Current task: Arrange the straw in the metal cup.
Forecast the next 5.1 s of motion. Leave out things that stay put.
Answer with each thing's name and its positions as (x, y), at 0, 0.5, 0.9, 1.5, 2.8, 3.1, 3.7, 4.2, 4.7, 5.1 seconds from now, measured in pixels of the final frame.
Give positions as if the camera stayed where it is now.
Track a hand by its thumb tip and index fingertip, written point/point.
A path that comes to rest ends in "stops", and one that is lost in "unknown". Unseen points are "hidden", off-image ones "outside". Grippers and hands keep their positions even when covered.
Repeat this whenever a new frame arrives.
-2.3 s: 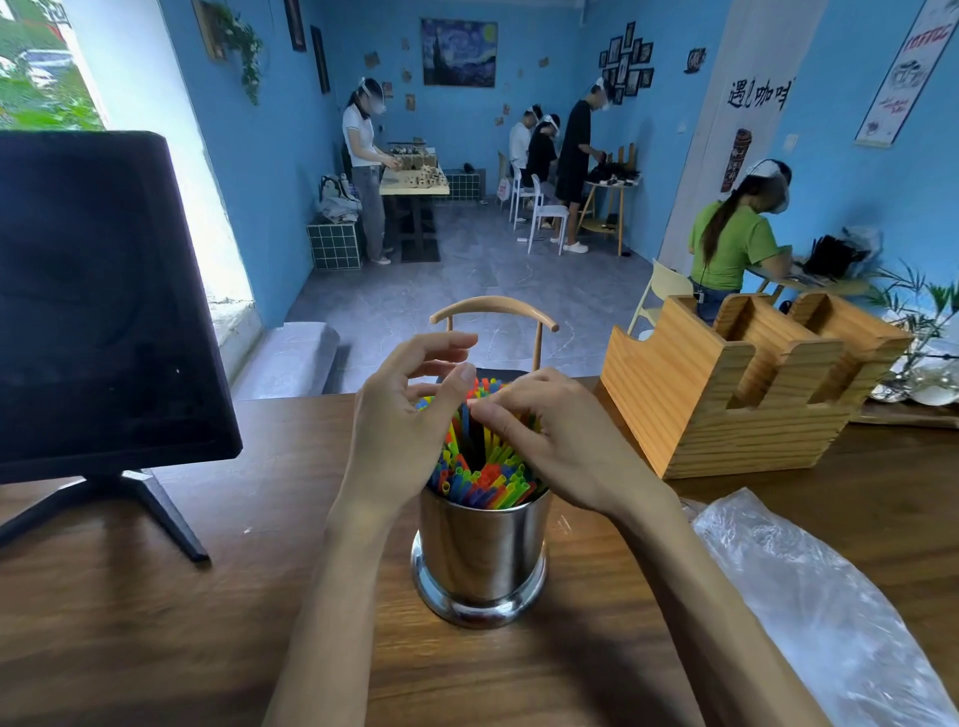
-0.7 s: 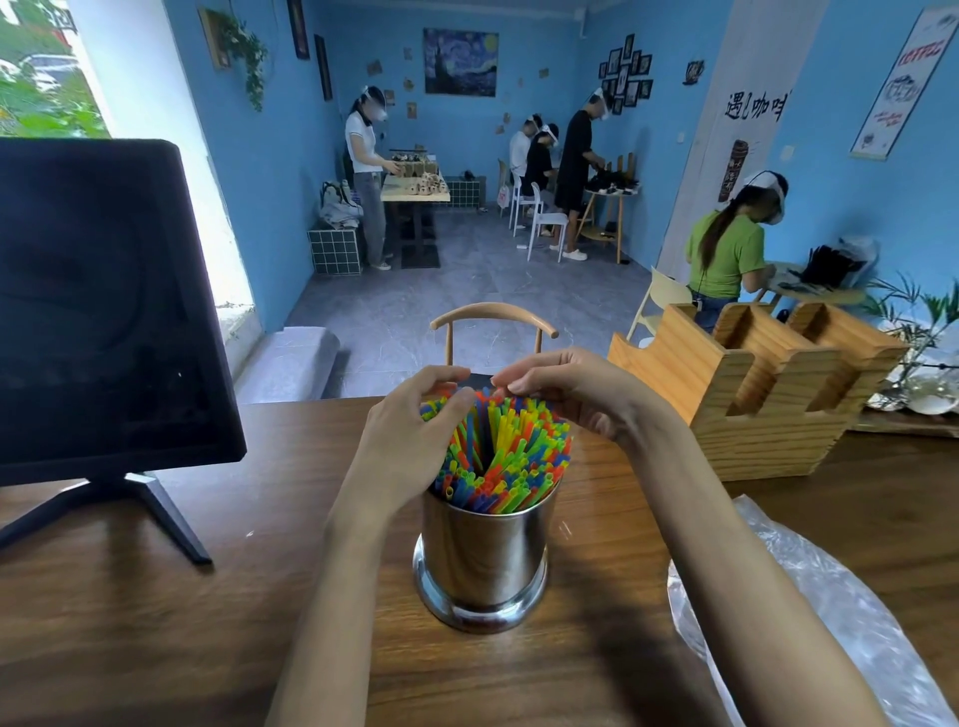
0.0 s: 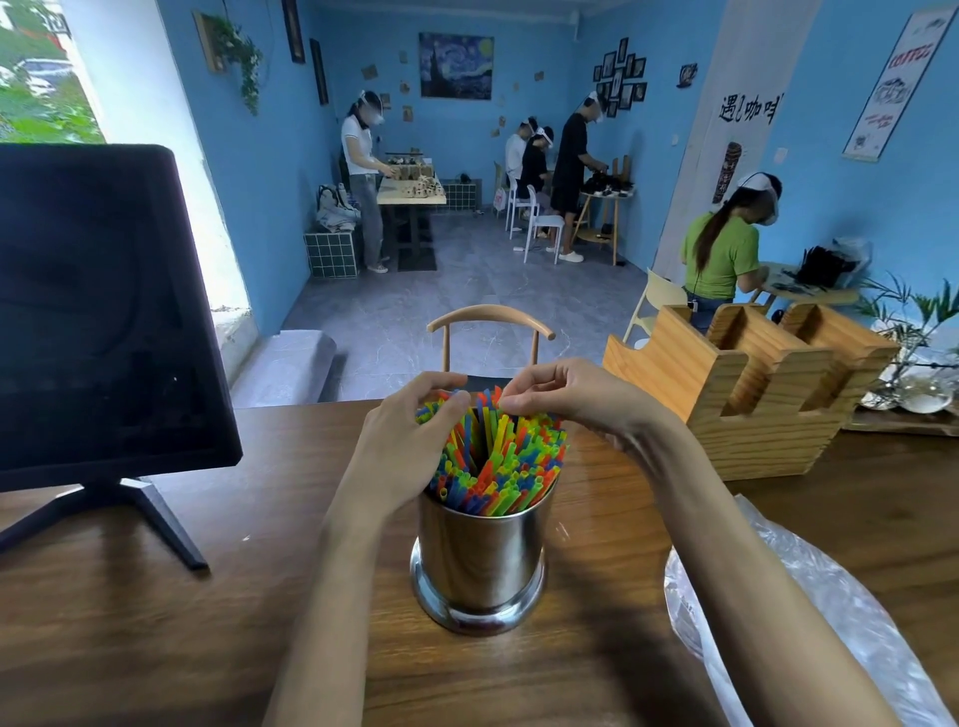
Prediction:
yellow straw: hidden hidden hidden hidden (494, 339) (413, 359) (485, 411) hidden hidden hidden
left hand: (457, 386)/(466, 373) (455, 387)/(462, 376) (456, 385)/(461, 371) (453, 384)/(461, 366) (459, 365)/(461, 348) (362, 330)/(322, 309) (500, 394)/(492, 355) (500, 404)/(493, 421) (491, 399)/(492, 392) (504, 426)/(494, 424)
right hand: (502, 403)/(502, 408) (500, 431)/(494, 403) (502, 423)/(500, 422) (511, 517)/(513, 474) (594, 279)/(594, 265) (523, 401)/(522, 387) (536, 512)/(525, 465) (510, 501)/(510, 470) (489, 428)/(497, 420) (532, 312)/(535, 297)

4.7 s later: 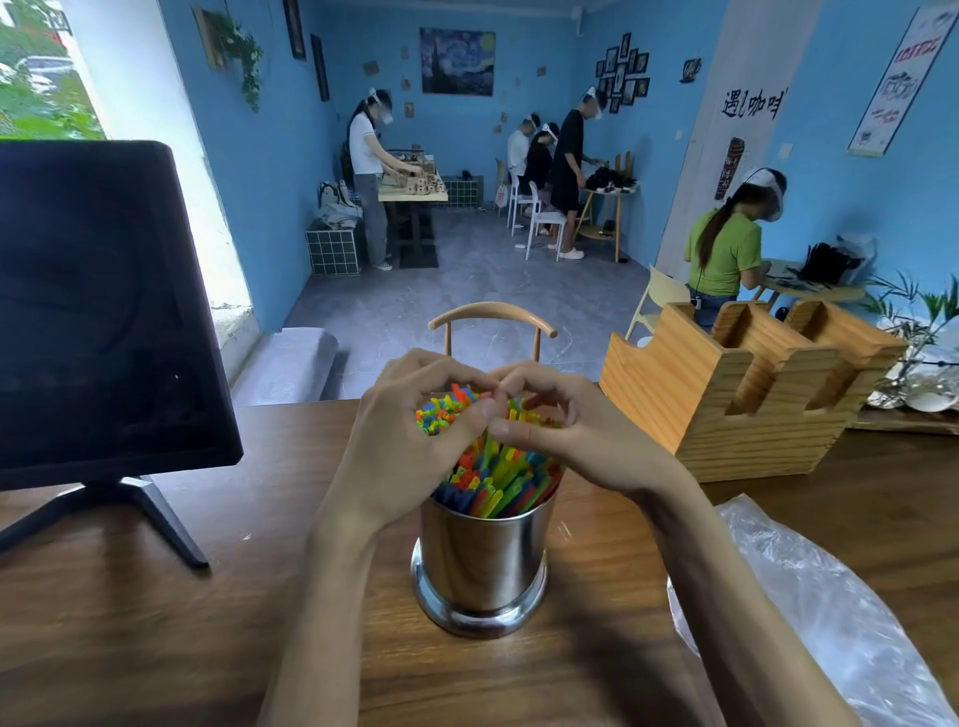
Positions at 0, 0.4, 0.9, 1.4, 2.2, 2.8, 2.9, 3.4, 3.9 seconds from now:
green straw: hidden (519, 365) (470, 331) (419, 374) hidden hidden hidden hidden hidden
yellow straw: hidden hidden hidden hidden hidden (537, 375) (549, 363) (441, 337) (476, 400)
left hand: (492, 399)/(494, 391) (506, 426)/(496, 424) (413, 344)/(420, 347) (381, 324)/(339, 309) (492, 402)/(479, 430) (489, 406)/(498, 408) (497, 407)/(501, 404) (381, 326)/(398, 327) (482, 374)/(475, 330)
right hand: (491, 427)/(499, 420) (535, 310)/(537, 295) (579, 304)/(584, 295) (496, 440)/(496, 433) (492, 491)/(504, 458) (572, 308)/(566, 294) (593, 292)/(589, 281) (552, 344)/(557, 343) (490, 422)/(488, 423)

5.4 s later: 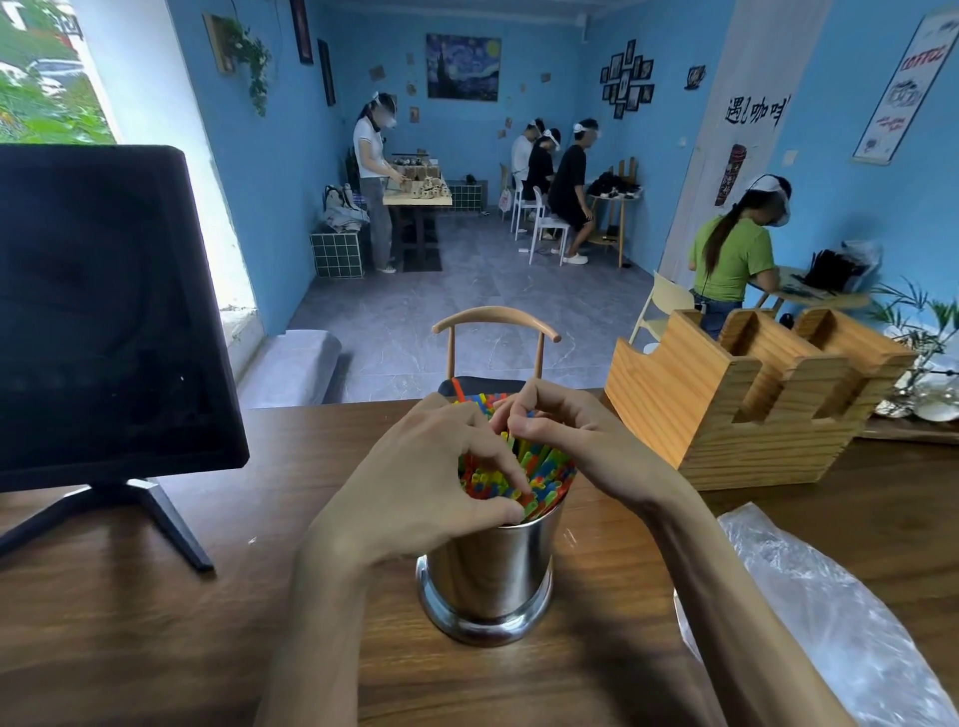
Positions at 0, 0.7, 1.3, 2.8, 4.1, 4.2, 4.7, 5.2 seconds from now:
yellow straw: hidden (453, 404) (573, 356) hidden hidden hidden hidden hidden
blue straw: hidden hidden hidden hidden (554, 363) (562, 350) (401, 363) (474, 406)
left hand: (531, 509)/(533, 485) (386, 322)/(385, 296) (489, 433)/(473, 425) (495, 412)/(485, 412) (511, 430)/(501, 425) (504, 409)/(500, 416) (349, 314)/(285, 287) (439, 347)/(395, 309)
right hand: (515, 421)/(509, 432) (518, 406)/(482, 428) (654, 288)/(624, 303) (497, 457)/(498, 445) (627, 289)/(622, 291) (651, 288)/(644, 288) (519, 426)/(521, 426) (515, 382)/(512, 374)

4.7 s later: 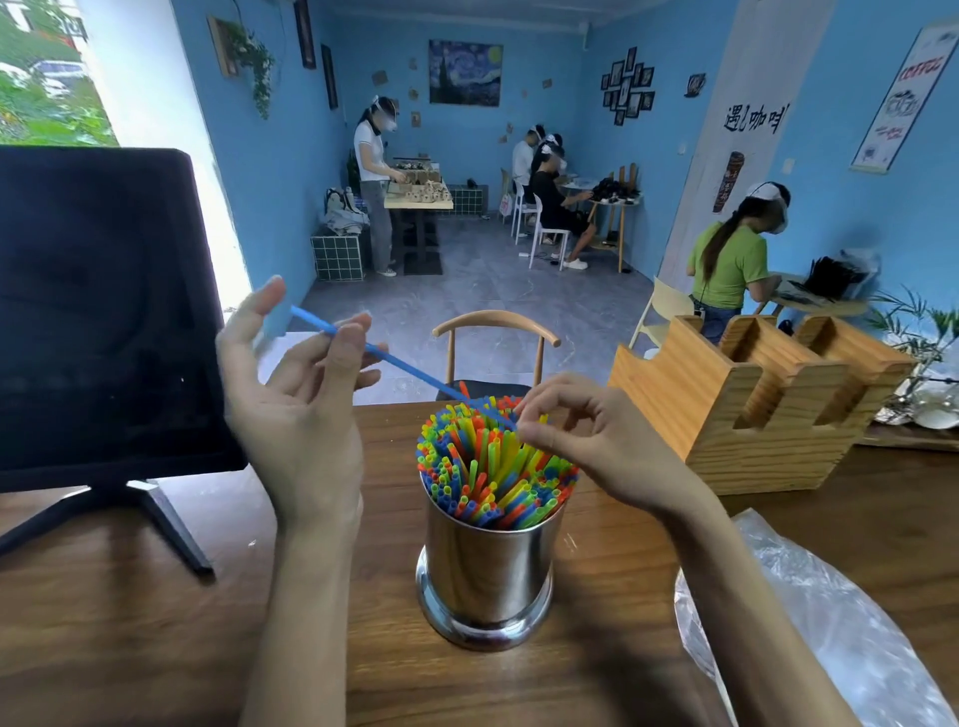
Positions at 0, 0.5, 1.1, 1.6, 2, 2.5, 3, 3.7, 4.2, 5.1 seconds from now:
blue straw: (405, 367) (478, 410) (467, 415) hidden hidden hidden hidden hidden hidden hidden
red straw: hidden hidden hidden hidden hidden hidden (504, 423) (540, 344) (520, 429) (519, 449)
left hand: (355, 318)/(291, 291) (444, 351)/(400, 314) (490, 392)/(477, 348) (507, 421)/(481, 433) (481, 393)/(470, 427) (490, 401)/(485, 393) (497, 392)/(490, 369) (433, 373)/(410, 379) (472, 412)/(461, 420) (463, 406)/(457, 416)
right hand: (521, 430)/(523, 430) (518, 387)/(515, 378) (508, 400)/(496, 391) (511, 397)/(498, 381) (502, 401)/(493, 402) (513, 384)/(505, 372) (503, 381)/(515, 358) (611, 318)/(589, 325) (518, 370)/(519, 356) (517, 414)/(524, 421)

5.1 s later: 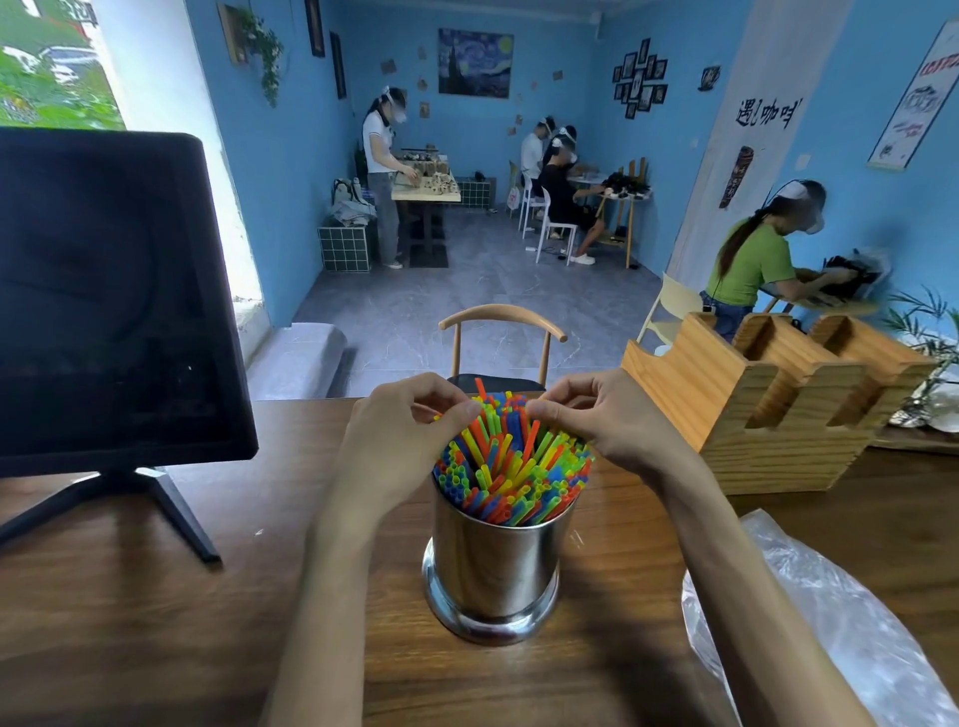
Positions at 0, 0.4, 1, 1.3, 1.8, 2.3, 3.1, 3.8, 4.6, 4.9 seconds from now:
green straw: hidden (545, 415) (542, 382) (553, 346) (474, 319) (401, 327) (460, 353) (457, 340) hidden hidden
yellow straw: hidden hidden (551, 377) (562, 355) (538, 372) (539, 403) (585, 314) (462, 335) hidden hidden
blue straw: hidden hidden hidden hidden hidden hidden (546, 411) (557, 392) (569, 371) (554, 292)
left hand: (474, 399)/(468, 409) (473, 396)/(467, 405) (525, 407)/(521, 385) (520, 413)/(526, 409) (427, 328)/(453, 331) (390, 314)/(368, 284) (474, 353)/(468, 336) (468, 343)/(461, 328) (533, 412)/(535, 404) (542, 406)/(536, 396)
right hand: (528, 408)/(535, 416) (530, 383)/(536, 389) (545, 313)/(546, 308) (581, 283)/(579, 273) (573, 302)/(572, 289) (538, 334)/(556, 314) (700, 266)/(712, 276) (507, 428)/(510, 413) (571, 324)/(573, 300) (672, 278)/(689, 267)

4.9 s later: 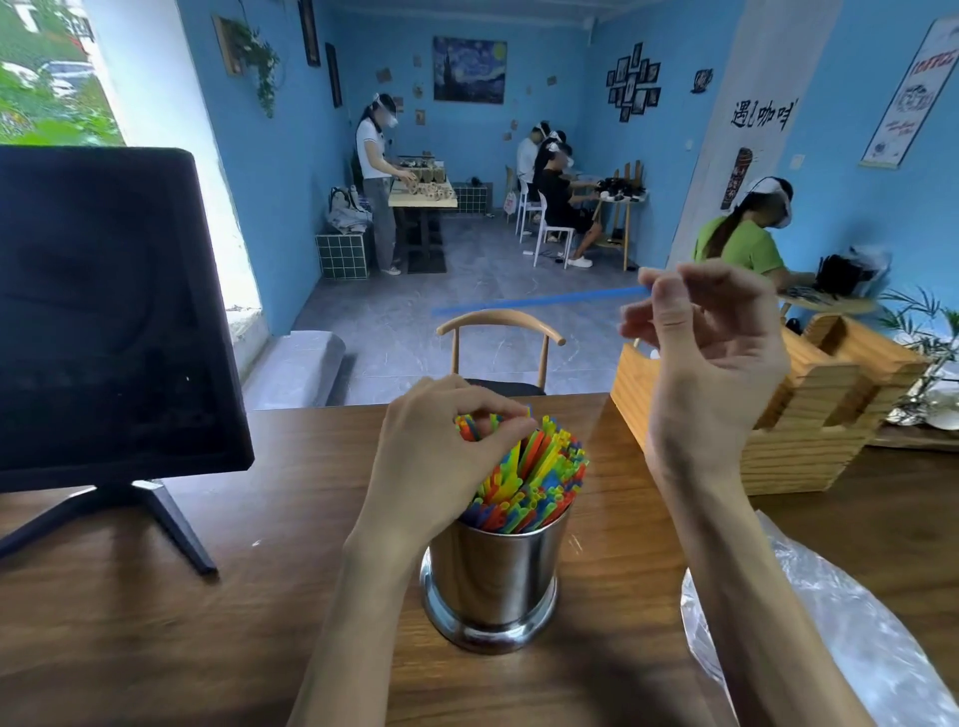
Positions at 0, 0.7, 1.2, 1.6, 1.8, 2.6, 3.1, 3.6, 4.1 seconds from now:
blue straw: (542, 300) (484, 354) (503, 426) hidden hidden hidden hidden hidden hidden
yellow straw: hidden hidden hidden (544, 436) (551, 413) (449, 358) (452, 367) hidden hidden
left hand: (534, 412)/(528, 402) (496, 397)/(468, 278) (504, 415)/(509, 379) (516, 427)/(517, 422) (520, 419)/(517, 395) (411, 342)/(401, 336) (432, 339)/(390, 277) (506, 425)/(513, 422) (543, 424)/(538, 408)
right hand: (660, 283)/(676, 272) (551, 382)/(540, 383) (545, 414)/(539, 421) (530, 406)/(550, 411) (533, 363)/(563, 381) (566, 369)/(567, 361) (532, 470)/(522, 426) (535, 463)/(533, 445) (564, 353)/(556, 335)

